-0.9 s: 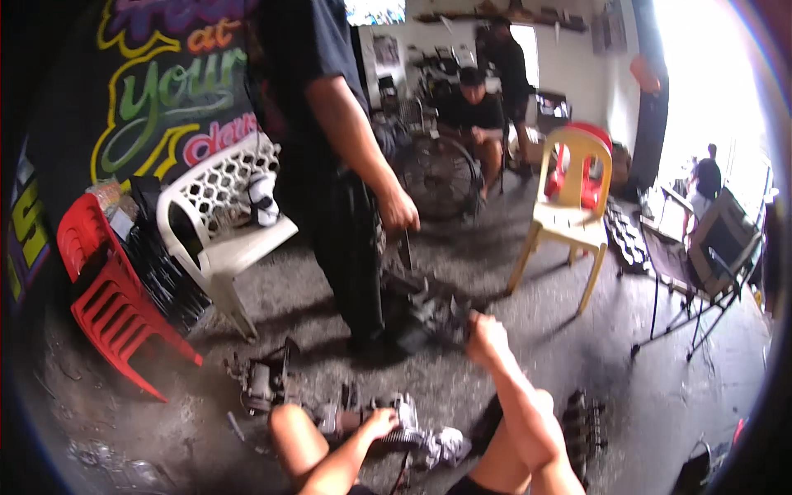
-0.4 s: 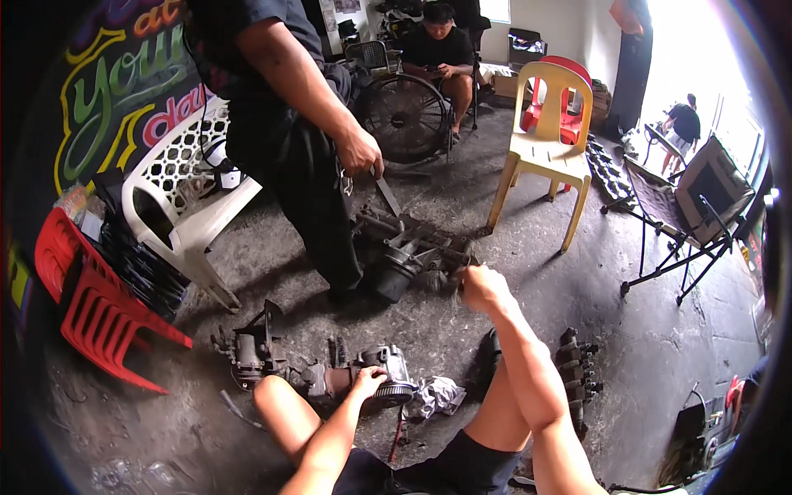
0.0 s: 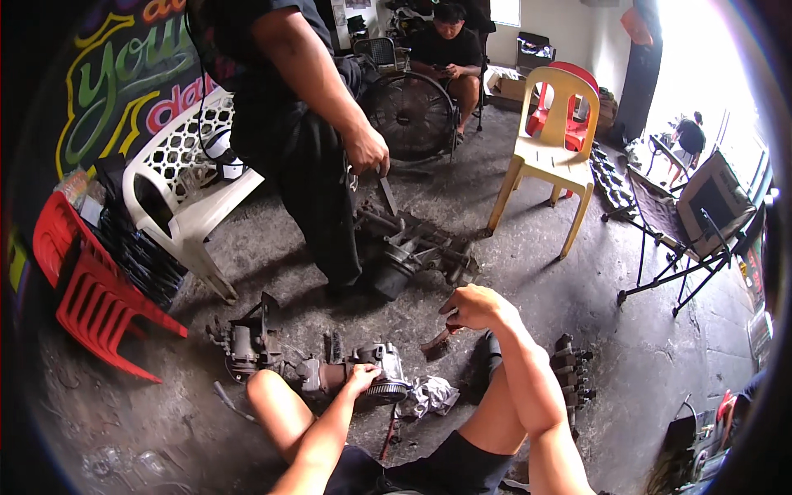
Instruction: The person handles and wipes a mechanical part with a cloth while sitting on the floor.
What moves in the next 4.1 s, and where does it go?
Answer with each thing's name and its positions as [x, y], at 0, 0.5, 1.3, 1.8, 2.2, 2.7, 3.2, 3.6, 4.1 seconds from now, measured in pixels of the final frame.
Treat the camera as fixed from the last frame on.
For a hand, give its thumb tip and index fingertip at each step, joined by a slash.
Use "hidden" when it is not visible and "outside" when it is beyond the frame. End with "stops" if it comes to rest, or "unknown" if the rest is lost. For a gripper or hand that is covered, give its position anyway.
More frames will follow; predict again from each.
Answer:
right hand: [451, 321]/[443, 309] [446, 326]/[439, 305] [451, 319]/[454, 311] [440, 318]/[439, 305] [438, 329]/[432, 324] [434, 326]/[433, 319] [433, 315]/[426, 310] [437, 321]/[429, 314] [437, 324]/[430, 317]

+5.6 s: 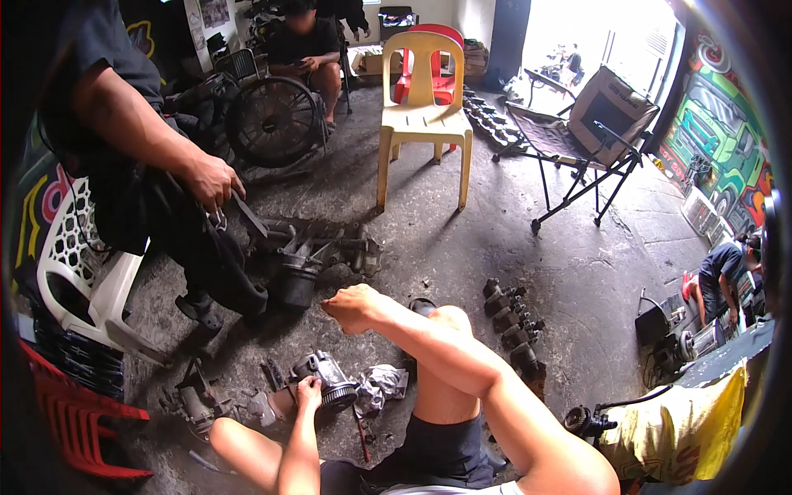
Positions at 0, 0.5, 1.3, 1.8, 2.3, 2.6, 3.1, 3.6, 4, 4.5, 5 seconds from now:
left hand: [318, 378]/[317, 376] [317, 377]/[316, 376] [318, 377]/[319, 376] [318, 378]/[319, 377] [318, 378]/[319, 377] [317, 377]/[318, 376] [318, 377]/[318, 376] [318, 378]/[319, 377] [319, 377]/[319, 376] [319, 377]/[320, 376] [337, 379]/[328, 361]
right hand: [349, 317]/[339, 311] [348, 316]/[342, 313] [352, 318]/[348, 316] [350, 320]/[349, 318] [350, 322]/[349, 318] [347, 322]/[347, 319] [345, 326]/[345, 319] [345, 328]/[346, 319] [344, 334]/[342, 316] [345, 336]/[340, 316] [357, 317]/[350, 313]

